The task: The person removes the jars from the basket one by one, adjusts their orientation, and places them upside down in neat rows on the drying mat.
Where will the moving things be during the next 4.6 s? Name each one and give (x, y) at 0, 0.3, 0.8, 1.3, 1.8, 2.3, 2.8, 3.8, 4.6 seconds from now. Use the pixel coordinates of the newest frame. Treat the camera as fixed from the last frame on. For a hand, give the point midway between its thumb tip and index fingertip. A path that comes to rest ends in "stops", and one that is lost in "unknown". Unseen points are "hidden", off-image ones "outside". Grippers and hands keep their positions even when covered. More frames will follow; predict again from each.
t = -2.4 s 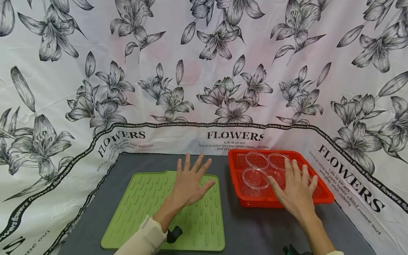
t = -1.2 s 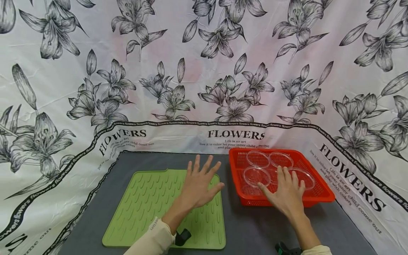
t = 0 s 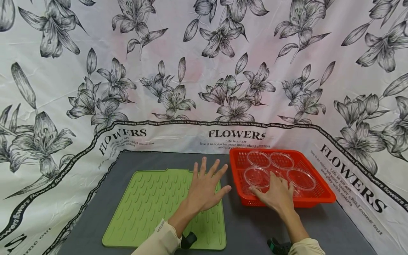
clear plastic jar: (256, 183) (256, 183) (256, 183) (255, 183) (256, 182) (257, 180) (258, 177) (255, 170) (245, 174)
right hand: (263, 179) (262, 179) (262, 178) (262, 178) (262, 176) (264, 173) (264, 169) (261, 164) (252, 168)

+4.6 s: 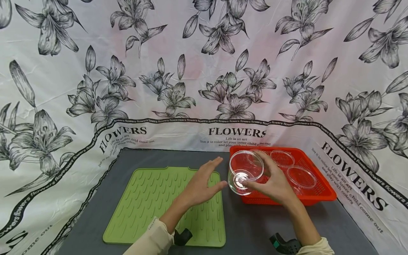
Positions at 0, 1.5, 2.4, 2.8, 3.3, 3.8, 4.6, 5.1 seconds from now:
clear plastic jar: (245, 172) (229, 187) (228, 188) (224, 184) (222, 178) (222, 175) (225, 175) (226, 175)
left hand: (228, 170) (229, 182) (227, 182) (224, 178) (219, 172) (217, 168) stops
right hand: (251, 166) (234, 181) (233, 181) (235, 178) (237, 179) (239, 180) stops

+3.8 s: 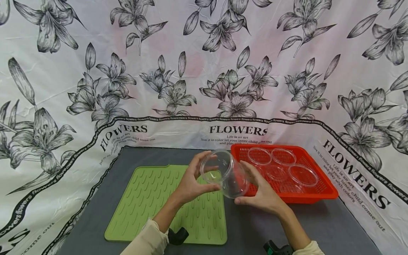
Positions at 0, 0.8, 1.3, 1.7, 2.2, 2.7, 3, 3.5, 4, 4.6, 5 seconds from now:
clear plastic jar: (224, 174) (226, 173) (228, 173) (228, 175) (225, 180) (222, 184) (221, 186) (221, 188) (220, 187) (220, 182) (220, 181)
left hand: (218, 167) (218, 166) (216, 167) (209, 164) (219, 168) (224, 178) (224, 182) (224, 187) (223, 185) (221, 180) (221, 181)
right hand: (241, 178) (242, 178) (243, 176) (243, 177) (238, 182) (234, 184) (235, 184) (233, 185) (235, 182) (238, 179) (239, 178)

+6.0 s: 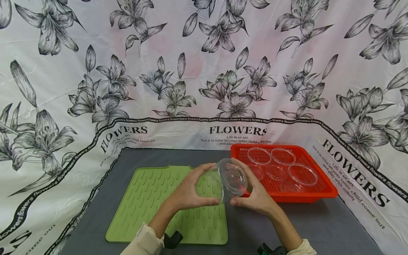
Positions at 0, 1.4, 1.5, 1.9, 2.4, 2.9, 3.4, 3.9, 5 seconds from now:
clear plastic jar: (221, 181) (213, 183) (214, 183) (213, 183) (210, 182) (207, 182) (206, 179) (200, 176) (180, 173)
left hand: (221, 182) (213, 182) (213, 182) (205, 183) (184, 192) (168, 196) (158, 191) (158, 197) unknown
right hand: (233, 178) (224, 177) (224, 177) (223, 177) (219, 176) (217, 176) (215, 172) (207, 170) (188, 166)

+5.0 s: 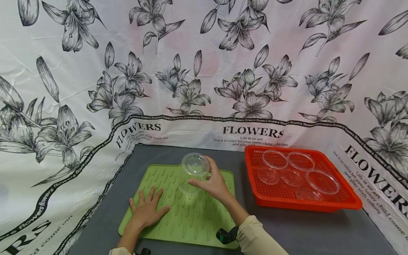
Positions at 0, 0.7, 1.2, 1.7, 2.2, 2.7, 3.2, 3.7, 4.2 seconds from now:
clear plastic jar: (193, 173) (184, 173) (181, 171) (177, 171) (170, 169) (166, 170) stops
right hand: (201, 167) (192, 165) (188, 165) (185, 164) (176, 162) (173, 163) stops

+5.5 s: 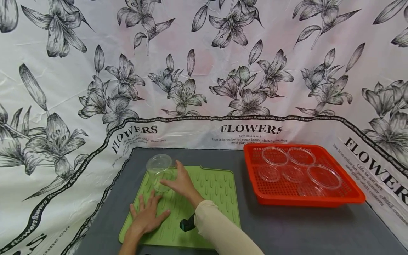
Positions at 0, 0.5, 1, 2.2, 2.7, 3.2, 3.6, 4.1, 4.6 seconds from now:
right hand: (173, 168) (183, 169) (196, 168) (212, 163) (223, 155) (237, 149) (257, 150) (272, 152) (280, 152)

